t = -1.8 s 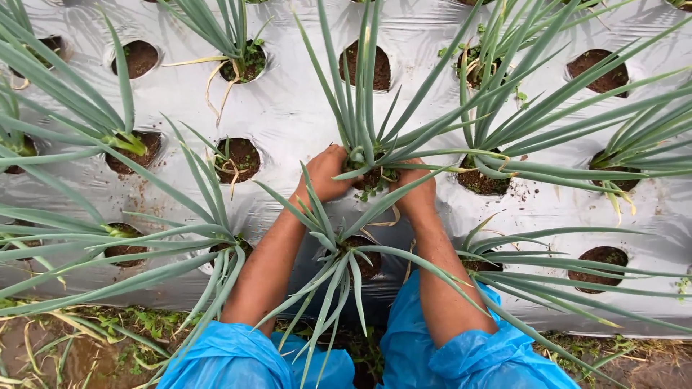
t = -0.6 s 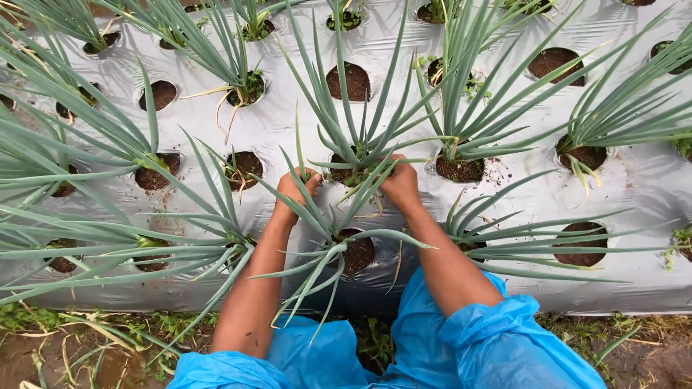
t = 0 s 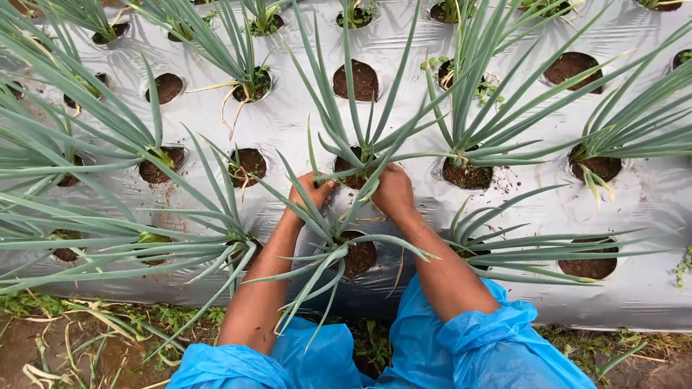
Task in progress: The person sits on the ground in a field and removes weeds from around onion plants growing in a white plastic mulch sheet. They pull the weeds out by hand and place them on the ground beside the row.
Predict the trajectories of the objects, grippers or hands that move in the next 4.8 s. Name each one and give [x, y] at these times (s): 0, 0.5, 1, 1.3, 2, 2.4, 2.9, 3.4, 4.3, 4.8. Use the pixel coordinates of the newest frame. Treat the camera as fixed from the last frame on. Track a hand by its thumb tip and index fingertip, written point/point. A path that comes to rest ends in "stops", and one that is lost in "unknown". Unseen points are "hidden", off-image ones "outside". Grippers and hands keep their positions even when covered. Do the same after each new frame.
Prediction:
green weed bunch with a long yellow-tipped onion leaf: [374, 178] [384, 187] [252, 211] outside [111, 379] hidden hidden hidden hidden hidden
pale onion leaf with a small weed sprig: [317, 176] [296, 188] [211, 231] [26, 385] hidden hidden hidden hidden hidden hidden
left hand: [330, 183]/[330, 186] [316, 197]/[313, 199] [233, 231]/[237, 227] [47, 368]/[52, 363] outside [230, 330]/[241, 314] [288, 217]/[283, 189] [304, 136]/[270, 118] [308, 119]/[276, 112] [308, 124]/[279, 120]
right hand: [371, 182]/[372, 176] [375, 201]/[384, 200] [246, 217]/[225, 209] outside [145, 373]/[91, 366] [216, 343]/[212, 322] [266, 88]/[268, 90] outside [271, 98]/[275, 96] [252, 103]/[229, 88]

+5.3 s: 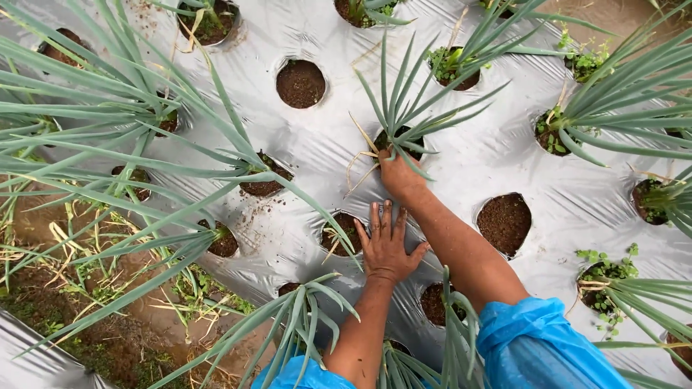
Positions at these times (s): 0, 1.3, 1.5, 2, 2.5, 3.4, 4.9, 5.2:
bunch of dry onion leaves and green weeds: [363, 164] [432, 167] [482, 180] [581, 302] [629, 335] outside [653, 328] [627, 300]
left hand: [429, 243]/[404, 208] [432, 243]/[408, 208] [432, 245]/[410, 211] [433, 259]/[416, 225] [506, 356]/[498, 329] outside [572, 289]/[561, 281] [589, 302]/[582, 283]
right hand: [388, 167]/[387, 164] [443, 171]/[441, 165] [492, 189]/[490, 183] [595, 311]/[601, 306] unknown

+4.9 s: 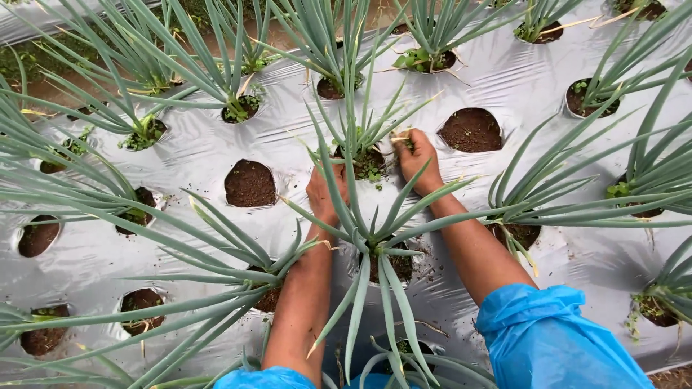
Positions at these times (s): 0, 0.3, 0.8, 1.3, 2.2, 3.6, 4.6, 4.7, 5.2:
bunch of dry onion leaves and green weeds: [403, 139] [382, 142] [376, 149] [378, 147] [374, 154] [394, 136] [391, 138] stops
left hand: [340, 172]/[337, 174] [336, 166]/[323, 160] [341, 163]/[332, 138] [351, 146]/[345, 153] [346, 139]/[347, 146] [331, 155]/[331, 154] [340, 156]/[331, 160] [323, 153]/[316, 161] [340, 167]/[331, 166]
right hand: [398, 140]/[397, 138] [377, 154]/[380, 133] [381, 144]/[374, 139] [377, 146]/[368, 135] [374, 157]/[360, 144] [397, 129]/[392, 121] [391, 133]/[388, 127] stops

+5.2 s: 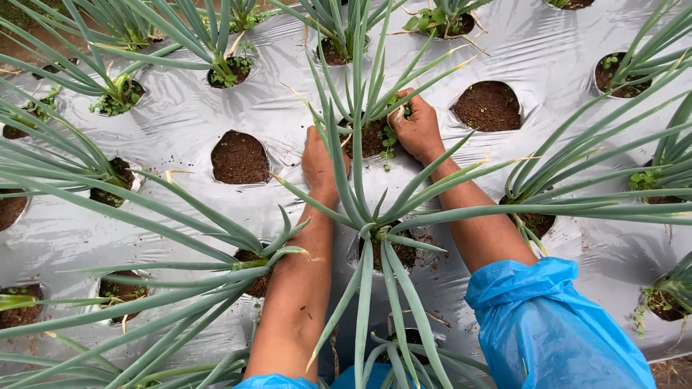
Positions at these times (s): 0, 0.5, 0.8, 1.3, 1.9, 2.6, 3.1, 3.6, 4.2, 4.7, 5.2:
bunch of dry onion leaves and green weeds: [397, 119] [395, 118] [393, 121] [394, 120] [391, 117] [396, 198] [420, 202] [476, 218] [479, 198] [519, 230] [494, 194]
small tuft of weeds with pale stems: hidden hidden hidden hidden [338, 142] [355, 245] [351, 261] [363, 266] [391, 257] stops
left hand: [340, 145]/[330, 144] [334, 147]/[329, 150] [334, 142]/[325, 137] [339, 135]/[333, 140] [326, 158]/[324, 153] [349, 258]/[350, 240] [351, 273]/[349, 267] [365, 270]/[366, 269] [379, 250]/[387, 245] [382, 256]/[379, 239] [384, 262]/[379, 244]
right hand: [396, 110]/[392, 102] [395, 109]/[389, 104] [392, 111]/[386, 106] [393, 111]/[388, 105] [389, 114]/[383, 104] [405, 239]/[403, 236] [437, 248]/[428, 231] [490, 254]/[494, 245] [508, 211]/[511, 213] [545, 271]/[548, 253] [519, 229]/[524, 215]

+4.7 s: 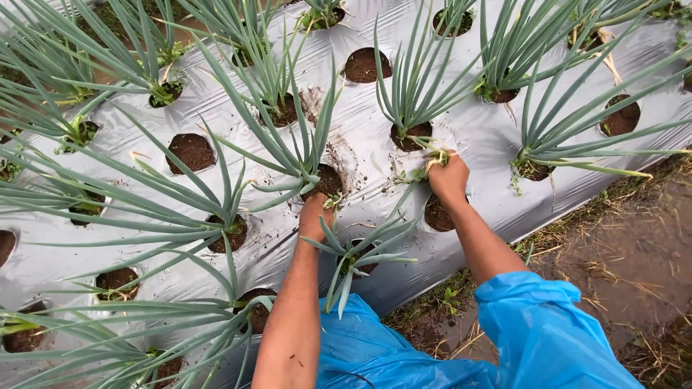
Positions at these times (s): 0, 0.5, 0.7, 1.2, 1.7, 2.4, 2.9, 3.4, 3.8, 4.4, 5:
bunch of dry onion leaves and green weeds: [435, 161] [410, 140] [414, 143] [433, 206] [504, 284] [506, 307] stops
small tuft of weeds with pale stems: [332, 201] [330, 200] [331, 200] [327, 199] [419, 203] [562, 331] hidden hidden hidden hidden hidden
left hand: [328, 205]/[324, 194] [327, 205]/[322, 195] [328, 204]/[322, 194] [330, 198]/[327, 201] [421, 212]/[431, 205] [552, 344]/[552, 308] [506, 352]/[494, 351] [369, 331]/[361, 322] [327, 332]/[323, 328] [312, 323]/[306, 314] [292, 306]/[286, 299]
right hand: [433, 166]/[433, 154] [411, 145]/[414, 135] [414, 146]/[412, 139] [426, 218]/[426, 210] [540, 308]/[529, 284] [575, 313]/[575, 294] [516, 292]/[509, 272] [410, 215]/[408, 212] [226, 239]/[221, 238] [246, 203]/[255, 201] [170, 155]/[167, 167]

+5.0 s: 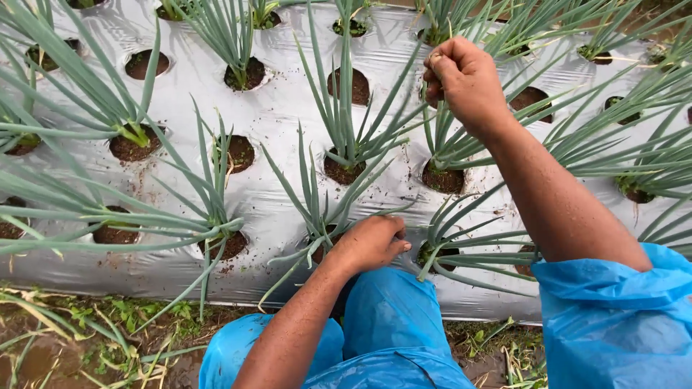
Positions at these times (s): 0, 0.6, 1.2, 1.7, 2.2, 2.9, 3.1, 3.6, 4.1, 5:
left hand: [408, 245]/[399, 238] [384, 209]/[377, 204] [355, 190]/[354, 165] [361, 187]/[357, 163] [380, 189]/[376, 165] [378, 192]/[375, 169] [378, 207]/[375, 182] [341, 329]/[336, 306] [315, 371]/[306, 343] [287, 356]/[281, 350]
right hand: [434, 61]/[431, 68] [338, 73]/[336, 54] [342, 77]/[360, 87] [385, 102]/[371, 100] [394, 159]/[411, 151] [411, 141]/[419, 147] [412, 100]/[420, 107] [277, 324]/[284, 310] [259, 370]/[242, 356] [307, 319]/[303, 314]

